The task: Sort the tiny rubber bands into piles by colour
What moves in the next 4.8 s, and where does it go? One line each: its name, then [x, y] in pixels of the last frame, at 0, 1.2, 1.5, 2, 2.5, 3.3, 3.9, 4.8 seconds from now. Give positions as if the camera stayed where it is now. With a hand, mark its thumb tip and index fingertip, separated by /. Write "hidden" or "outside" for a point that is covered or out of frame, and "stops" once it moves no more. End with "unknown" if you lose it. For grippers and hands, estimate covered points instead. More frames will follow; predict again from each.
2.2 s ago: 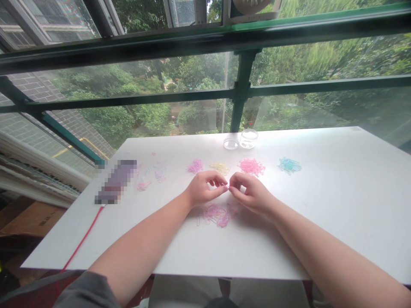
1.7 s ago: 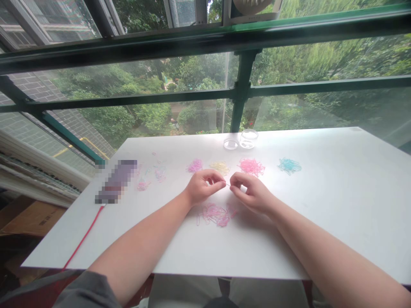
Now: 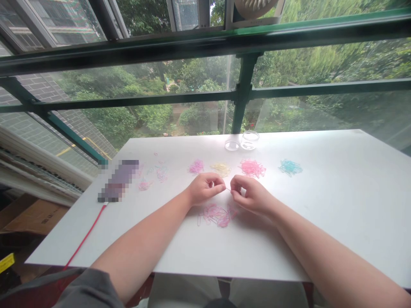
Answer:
left hand: [225, 188]/[224, 191] [225, 194]/[219, 194] [223, 195]/[217, 195] [224, 194]/[221, 194] [224, 195]/[221, 195] [219, 189]/[215, 191] [223, 190]/[220, 192] [221, 190]/[219, 192]
right hand: [236, 194]/[237, 195] [237, 194]/[237, 193] [236, 196]/[237, 196] [231, 191]/[231, 195] [230, 195]/[231, 197] [235, 186]/[238, 186] [230, 192]/[230, 192] [234, 190]/[233, 191]

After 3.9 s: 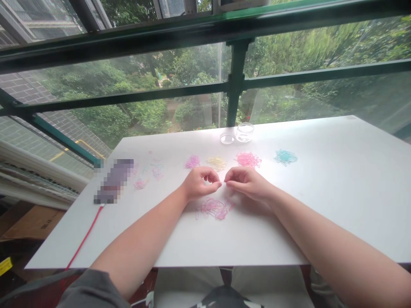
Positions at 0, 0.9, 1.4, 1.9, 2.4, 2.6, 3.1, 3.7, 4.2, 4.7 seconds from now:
left hand: [220, 184]/[217, 186] [218, 184]/[216, 186] [219, 184]/[218, 184] [219, 184]/[217, 182] [220, 184]/[216, 183] [220, 186]/[216, 183] [213, 181]/[212, 178] [210, 177]/[209, 174] [212, 181]/[212, 178] [211, 178]/[210, 175]
right hand: [226, 186]/[227, 185] [230, 183]/[230, 184] [229, 184]/[229, 185] [232, 186]/[232, 187] [233, 188]/[235, 189] stops

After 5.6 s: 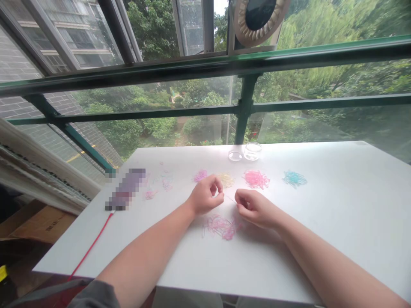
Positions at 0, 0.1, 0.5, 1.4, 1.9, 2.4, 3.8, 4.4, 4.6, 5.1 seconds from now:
small pink rubber band: [230, 198] [231, 201] [209, 181] hidden hidden hidden hidden hidden hidden hidden
small pink rubber band: hidden hidden hidden hidden [232, 217] [233, 209] [233, 206] [232, 208] [232, 209] [231, 205]
left hand: [223, 198]/[222, 194] [225, 202]/[225, 197] [209, 185]/[209, 181] [194, 166]/[198, 169] [221, 193]/[223, 192] [225, 199]/[226, 199] [229, 207]/[229, 209] [231, 212]/[228, 211] [231, 212]/[227, 211] [227, 204]/[223, 203]
right hand: [243, 209]/[244, 208] [242, 208]/[244, 208] [239, 205]/[241, 207] [244, 202]/[239, 206] [241, 217]/[233, 220] [239, 208]/[237, 211] [238, 208]/[238, 211] [240, 210]/[239, 211] [243, 212]/[241, 213] [244, 215]/[240, 216]

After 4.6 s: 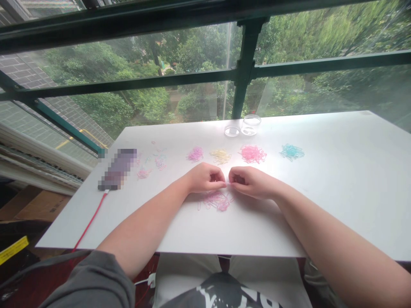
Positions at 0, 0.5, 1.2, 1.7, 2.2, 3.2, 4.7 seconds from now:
right hand: [237, 186]/[235, 187] [238, 188]/[235, 190] [237, 192]/[230, 192] [232, 188]/[229, 182] [232, 181]/[230, 183] stops

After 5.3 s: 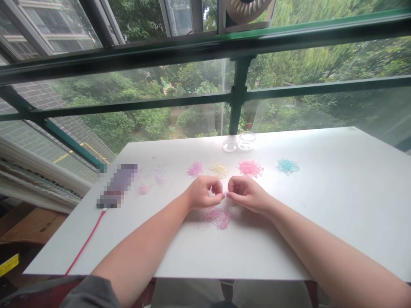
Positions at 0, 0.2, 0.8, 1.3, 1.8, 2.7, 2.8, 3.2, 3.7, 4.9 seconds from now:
small pink rubber band: [225, 195] [225, 196] [226, 189] [224, 193] [224, 193] [227, 186] [225, 190] [225, 193] [227, 186] [227, 191]
right hand: [229, 197]/[234, 196] [228, 197]/[232, 197] [234, 190]/[239, 189] [230, 194]/[232, 195] [231, 194]/[232, 196] [237, 184]/[239, 187] [234, 189]/[235, 191] [232, 193]/[234, 195] [238, 187]/[239, 189] [233, 192]/[233, 194]

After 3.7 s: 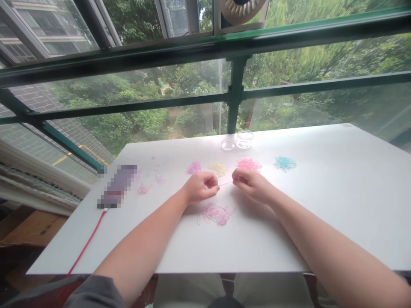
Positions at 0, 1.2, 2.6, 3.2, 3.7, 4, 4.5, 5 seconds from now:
small pink rubber band: [226, 184] [225, 188] [213, 177] [192, 168] [190, 167] hidden hidden hidden
left hand: [218, 189]/[216, 191] [221, 189]/[221, 190] [212, 178]/[213, 177] [190, 169]/[193, 168] [190, 167]/[193, 166] [189, 166]/[191, 162] [204, 174]/[206, 174] [214, 182]/[216, 184]
right hand: [237, 184]/[237, 186] [232, 189]/[232, 192] [231, 186]/[232, 187] [230, 188]/[233, 191] [232, 186]/[233, 190] [233, 187]/[234, 190] [237, 203]/[229, 201] [233, 205]/[229, 209]

